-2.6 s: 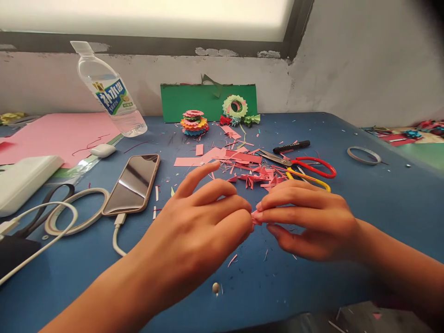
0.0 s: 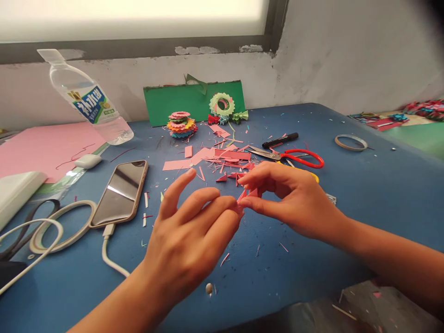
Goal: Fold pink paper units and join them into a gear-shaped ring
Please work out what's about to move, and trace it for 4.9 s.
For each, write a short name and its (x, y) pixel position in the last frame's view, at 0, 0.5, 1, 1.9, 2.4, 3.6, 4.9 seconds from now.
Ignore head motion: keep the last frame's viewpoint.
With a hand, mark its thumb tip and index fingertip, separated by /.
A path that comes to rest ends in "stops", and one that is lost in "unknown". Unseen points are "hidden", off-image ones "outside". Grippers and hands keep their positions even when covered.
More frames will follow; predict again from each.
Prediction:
left hand: (234, 212)/(238, 226) (233, 204)/(239, 208) (230, 204)/(238, 210) (232, 213)/(241, 215) (237, 215)/(247, 219) (230, 212)/(244, 212) (235, 215)/(246, 214)
right hand: (243, 205)/(240, 185) (242, 204)/(236, 195) (246, 202)/(242, 205) (253, 207)/(243, 207) (251, 206)/(247, 210) (245, 197)/(248, 192) (244, 205)/(239, 186)

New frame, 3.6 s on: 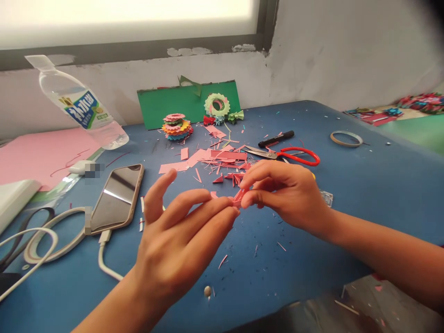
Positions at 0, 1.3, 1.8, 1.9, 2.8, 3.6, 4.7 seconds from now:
pink folded paper ring segment: (236, 200) (240, 200) (234, 198) (236, 198) (233, 198) (233, 225) (233, 213)
left hand: (225, 214)/(239, 214) (230, 216)/(241, 215) (225, 210)/(234, 211) (226, 212)/(234, 213) (232, 207)/(236, 199) (244, 217)/(245, 231) (247, 222)/(247, 232)
right hand: (239, 198)/(243, 193) (239, 207)/(233, 187) (240, 203)/(225, 184) (242, 201)/(225, 185) (243, 201)/(228, 185) (237, 211)/(227, 204) (237, 207)/(236, 215)

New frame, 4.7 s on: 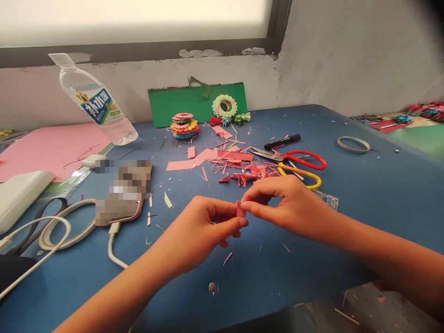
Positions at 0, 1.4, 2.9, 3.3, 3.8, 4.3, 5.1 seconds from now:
pink folded paper ring segment: (240, 212) (239, 211) (236, 208) (229, 213) (235, 212) (236, 214) (232, 214)
left hand: (254, 220)/(253, 230) (250, 210)/(240, 204) (248, 207)/(246, 200) (239, 196)/(242, 193) (242, 200)/(246, 203) (246, 203)/(248, 199) (240, 202)/(243, 199)
right hand: (244, 206)/(243, 214) (247, 202)/(243, 208) (247, 209)/(247, 201) (247, 206)/(244, 199) (247, 204)/(248, 198) (244, 207)/(249, 195) (244, 205)/(244, 195)

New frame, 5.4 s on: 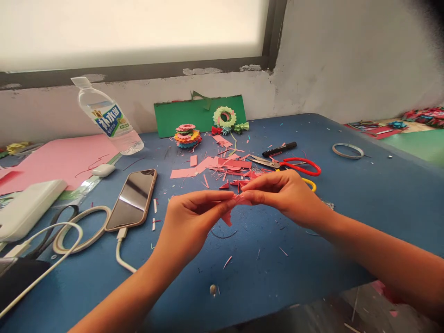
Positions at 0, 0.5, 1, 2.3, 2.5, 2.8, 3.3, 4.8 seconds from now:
pink folded paper ring segment: (228, 215) (230, 216) (229, 221) (204, 185) (203, 185) (195, 184) (214, 197) (225, 203)
small folded pink paper unit: (225, 186) (225, 186) (225, 186) (225, 186) (223, 188) (220, 191) (239, 182) (236, 189)
left hand: (236, 203)/(237, 199) (238, 205)/(239, 203) (242, 208)/(246, 200) (201, 177)/(205, 172) (205, 179)/(207, 173) (198, 171)/(198, 169) (220, 183)/(224, 182) (229, 192)/(234, 189)
right hand: (245, 199)/(242, 193) (244, 197)/(245, 188) (239, 213)/(236, 208) (231, 191)/(225, 188) (229, 188)/(225, 186) (224, 201)/(223, 202) (241, 182)/(235, 180) (238, 190)/(242, 189)

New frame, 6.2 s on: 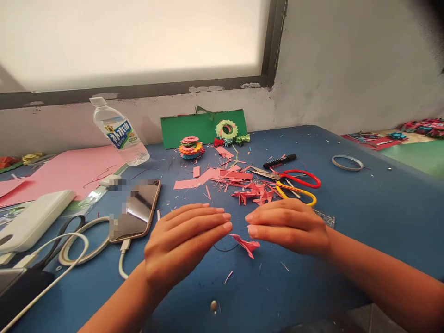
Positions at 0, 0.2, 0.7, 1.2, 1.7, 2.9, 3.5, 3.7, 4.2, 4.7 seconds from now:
pink folded paper ring segment: (246, 245) (246, 245) (251, 242) (226, 220) (231, 224) (231, 229) (233, 233) (230, 232) (229, 228) (234, 219)
left hand: (221, 232)/(240, 233) (235, 234)/(234, 213) (237, 243)/(244, 246) (232, 211)/(233, 212) (232, 216)/(240, 209) (235, 216)/(244, 211) (236, 221)/(249, 214) (236, 220)/(247, 214) (232, 219)/(245, 209) (233, 228)/(240, 225)
right hand: (259, 236)/(245, 247) (251, 209)/(241, 207) (240, 210)/(235, 209) (242, 208)/(236, 199) (240, 215)/(239, 210) (239, 217)/(242, 212) (242, 220)/(240, 205) (241, 219)/(240, 203) (242, 213)/(238, 211) (249, 230)/(238, 227)

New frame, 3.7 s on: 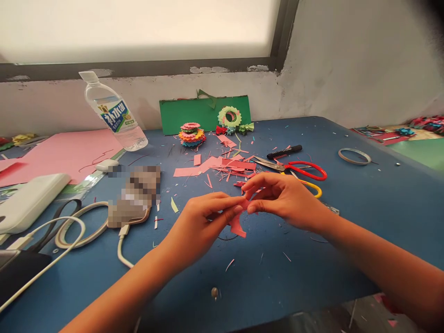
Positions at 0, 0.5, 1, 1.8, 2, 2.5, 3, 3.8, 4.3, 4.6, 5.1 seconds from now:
pink folded paper ring segment: (237, 222) (236, 217) (244, 208) (244, 213) (243, 213) (234, 210) (233, 206) (238, 207) (237, 217) (232, 212) (230, 207)
left hand: (240, 209)/(252, 203) (236, 208)/(250, 199) (238, 217)/(246, 215) (235, 233)/(241, 234) (236, 234)/(242, 233) (232, 235)/(239, 230) (229, 235)/(237, 227) (238, 211)/(242, 203) (240, 213)/(253, 205) (240, 204)/(240, 207) (235, 194)/(236, 198)
right hand: (246, 209)/(245, 192) (247, 202)/(242, 200) (255, 220)/(244, 217) (269, 236)/(255, 233) (267, 234)/(254, 236) (251, 226)/(244, 224) (256, 224)/(249, 222) (253, 208)/(239, 206) (247, 204)/(247, 220) (264, 170)/(261, 184) (263, 182)/(266, 188)

